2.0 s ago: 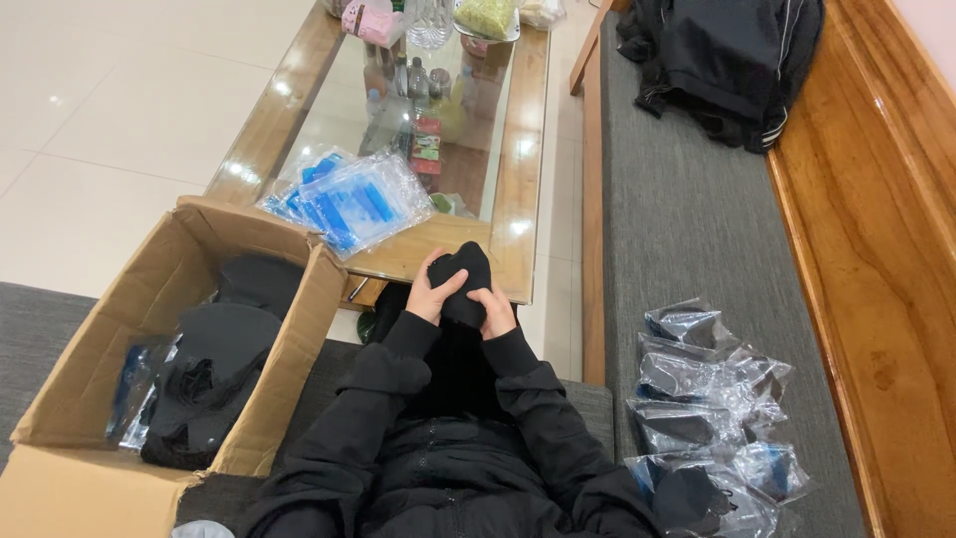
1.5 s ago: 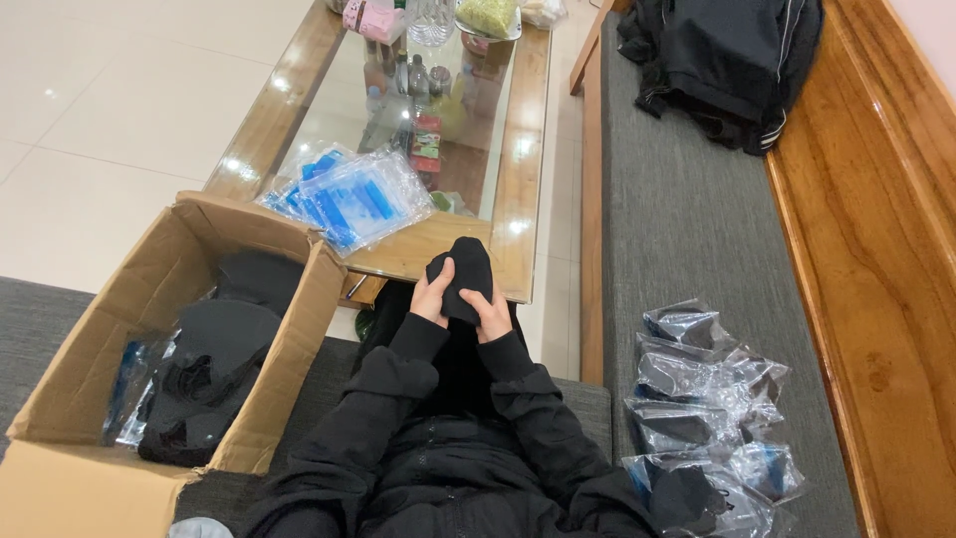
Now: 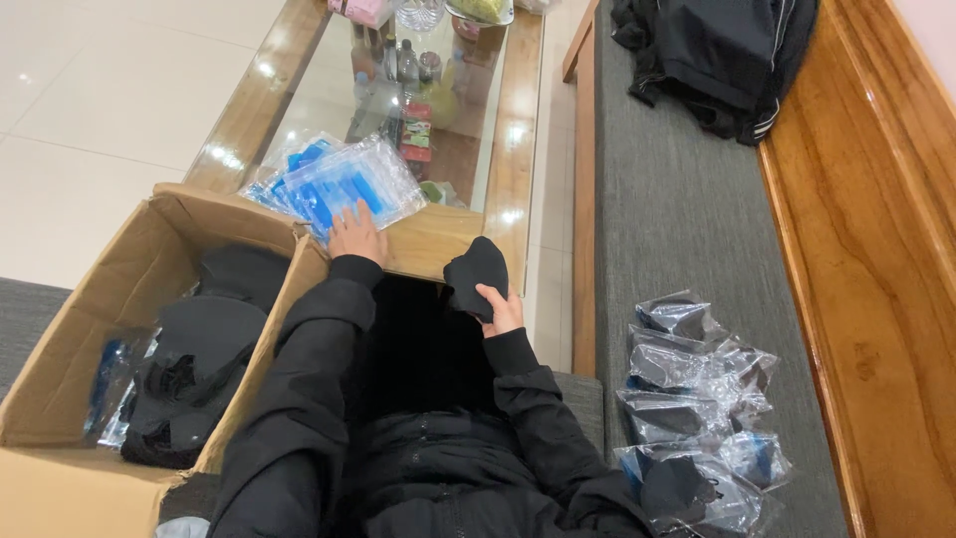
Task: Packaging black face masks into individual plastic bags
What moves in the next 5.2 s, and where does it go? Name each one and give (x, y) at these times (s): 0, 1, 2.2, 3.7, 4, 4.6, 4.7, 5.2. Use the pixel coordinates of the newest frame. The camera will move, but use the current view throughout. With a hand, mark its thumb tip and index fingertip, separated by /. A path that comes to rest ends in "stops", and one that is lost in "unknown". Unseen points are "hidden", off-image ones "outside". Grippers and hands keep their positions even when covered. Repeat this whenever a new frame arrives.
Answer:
small stack of black face masks: (476, 276) (470, 277) (386, 253) (380, 253) (418, 246) (545, 255) (536, 255) (529, 256)
clear plastic bag with blue print: (358, 185) (348, 179) (358, 177) (268, 41) (376, 89) (459, 227) stops
left hand: (382, 235)/(360, 201) (356, 231)/(349, 208) (366, 232)/(381, 217) (270, 113)/(295, 51) (339, 164)/(356, 122) (447, 267)/(452, 260) (468, 259)/(460, 249) (482, 260)/(470, 244)
right hand: (474, 281)/(489, 273) (467, 283)/(482, 272) (377, 252)/(367, 216) (393, 246)/(395, 199) (434, 255)/(429, 215) (547, 263)/(560, 250) (541, 261)/(557, 249) (533, 262)/(555, 249)

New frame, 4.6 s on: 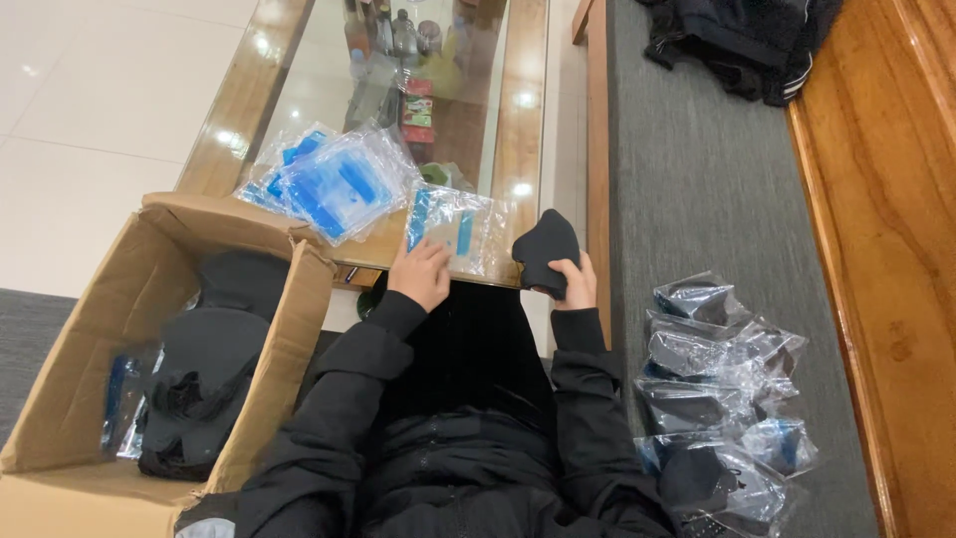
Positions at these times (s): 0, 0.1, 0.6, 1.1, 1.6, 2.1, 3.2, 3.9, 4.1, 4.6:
small stack of black face masks: (547, 253) (538, 252) (531, 251) (518, 253) (507, 266) (509, 267) (490, 276) (467, 269) (483, 276) (459, 308)
clear plastic bag with blue print: (453, 229) (453, 228) (450, 225) (445, 222) (455, 215) (460, 223) (452, 243) (456, 266) (472, 271) (456, 308)
left hand: (444, 268)/(449, 259) (466, 257)/(458, 247) (482, 257)/(468, 241) (478, 249)/(473, 250) (476, 257)/(472, 256) (483, 267)/(480, 267) (468, 268)/(447, 249) (488, 303)/(465, 273) (467, 288)/(458, 260) (453, 305)/(449, 285)
right hand: (549, 261)/(563, 245) (543, 259)/(560, 244) (534, 259)/(558, 242) (517, 258)/(542, 240) (509, 269)/(521, 249) (500, 270)/(514, 257) (481, 272)/(497, 263) (476, 271)/(483, 260) (494, 270)/(500, 260) (477, 303)/(476, 281)

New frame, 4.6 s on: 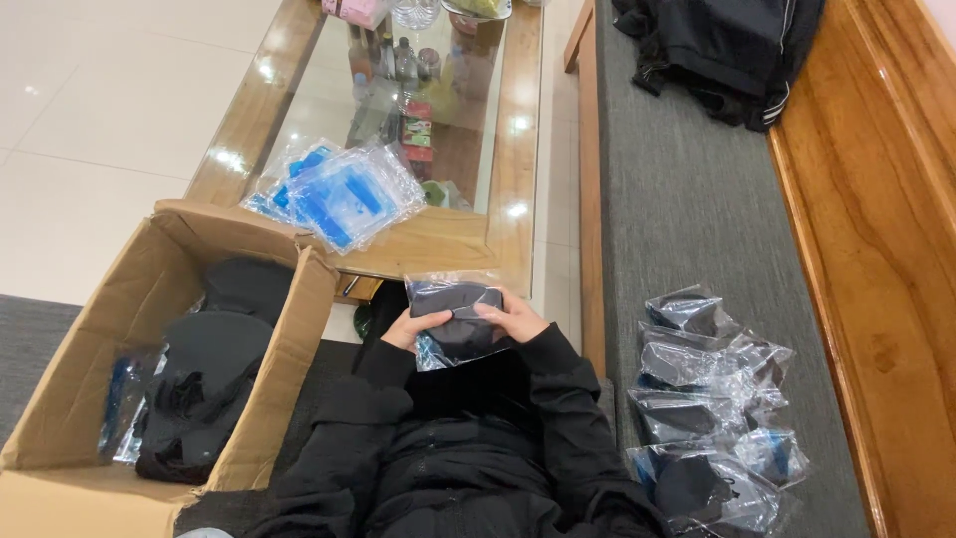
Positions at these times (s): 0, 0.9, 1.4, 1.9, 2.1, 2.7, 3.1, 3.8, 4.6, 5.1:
small stack of black face masks: (459, 317) (463, 270) (491, 253) (495, 259) (494, 258) (594, 291) (648, 389) (685, 402) (671, 416) (667, 423)
clear plastic bag with blue print: (456, 317) (460, 270) (488, 250) (492, 256) (492, 255) (597, 288) (647, 390) (685, 402) (671, 416) (667, 423)
left hand: (452, 313)/(448, 295) (431, 276)/(412, 244) (465, 263)/(458, 232) (467, 266)/(463, 242) (468, 267)/(462, 243) (463, 342)/(465, 325) (458, 336)/(460, 321) (456, 343)/(459, 330) (454, 336)/(460, 324) (421, 346)/(421, 316)
right hand: (476, 311)/(475, 291) (471, 281)/(490, 256) (484, 269)/(504, 235) (487, 270)/(507, 237) (493, 271)/(516, 233) (593, 302)/(627, 295) (653, 397)/(678, 402) (679, 409)/(712, 421) (693, 423)/(758, 427) (464, 344)/(457, 332)

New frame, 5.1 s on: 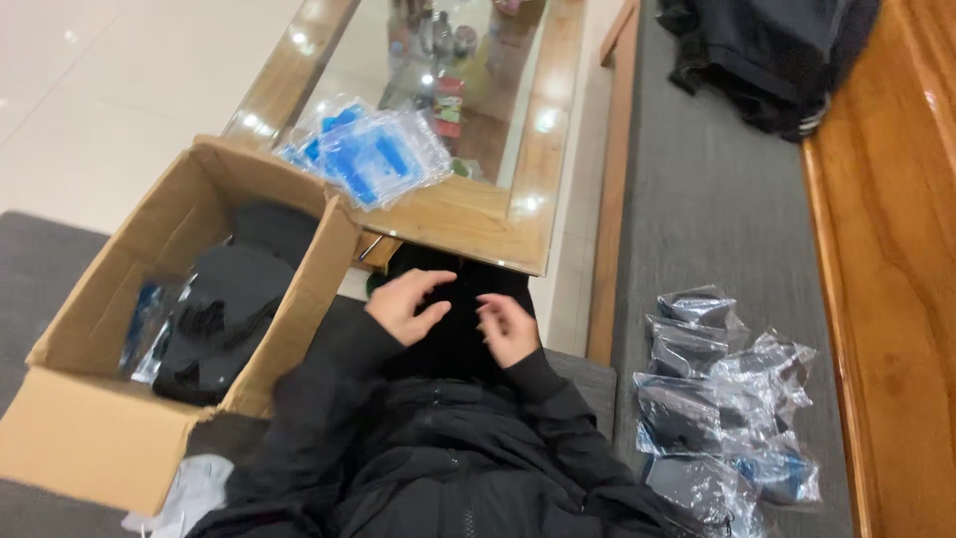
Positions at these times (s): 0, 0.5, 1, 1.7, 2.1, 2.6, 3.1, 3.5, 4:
thick stack of black face masks: (230, 299) (230, 299) (230, 299) (230, 299) (230, 299) (247, 286) (244, 283) (240, 281) (194, 243)
left hand: (447, 304)/(450, 275) (167, 335)/(150, 274) (135, 333)/(114, 285) (161, 310)/(145, 273) (238, 271)/(185, 221) (248, 273)/(208, 237) (237, 271)/(196, 238) (239, 275)/(221, 264) (179, 247)/(148, 244)
right hand: (486, 311)/(481, 298) (468, 322)/(458, 316) stops

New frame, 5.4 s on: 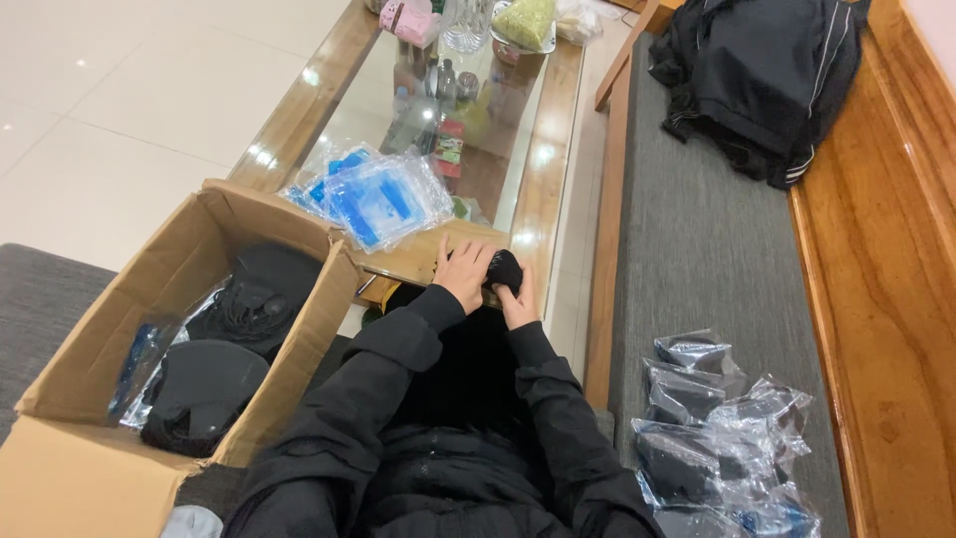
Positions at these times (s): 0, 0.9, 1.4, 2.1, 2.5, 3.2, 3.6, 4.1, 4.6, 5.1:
thick stack of black face masks: (493, 273) (451, 317) (439, 316) (437, 318) (436, 318) (433, 317) (433, 323) (432, 318) stops
single black face mask: hidden hidden hidden hidden hidden hidden (472, 292) (508, 280) stops
left hand: (483, 277)/(496, 250) (467, 329)/(455, 314) (460, 324)/(442, 313) (457, 324)/(440, 313) (460, 326)/(441, 312) (461, 332)/(441, 313) (458, 332)/(446, 318) (454, 334)/(443, 319) (460, 334)/(445, 317) (462, 336)/(447, 316)
right hand: (496, 282)/(507, 265) (473, 320)/(492, 298) (468, 333)/(487, 298) (462, 336)/(478, 307) (462, 333)/(468, 327) (471, 318)/(478, 313) (487, 308)/(494, 300) (521, 297)/(535, 290) (510, 299)/(523, 289) (512, 301)/(524, 290)

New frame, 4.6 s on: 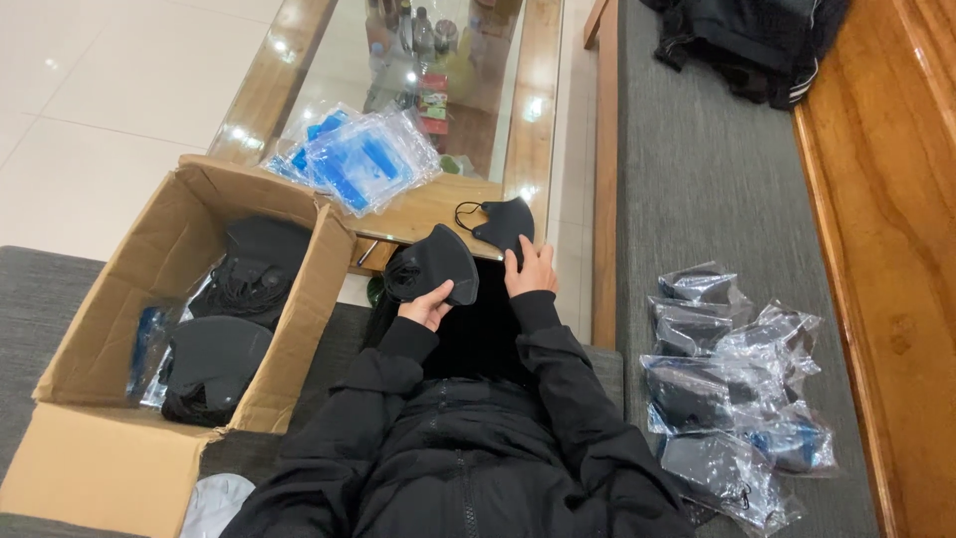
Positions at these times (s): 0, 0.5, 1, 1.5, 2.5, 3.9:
right hand: (508, 250)/(521, 239) (510, 252)/(521, 240) (464, 279)/(477, 254) (460, 293)/(475, 255) (472, 283)/(470, 259) (460, 289)/(470, 283)

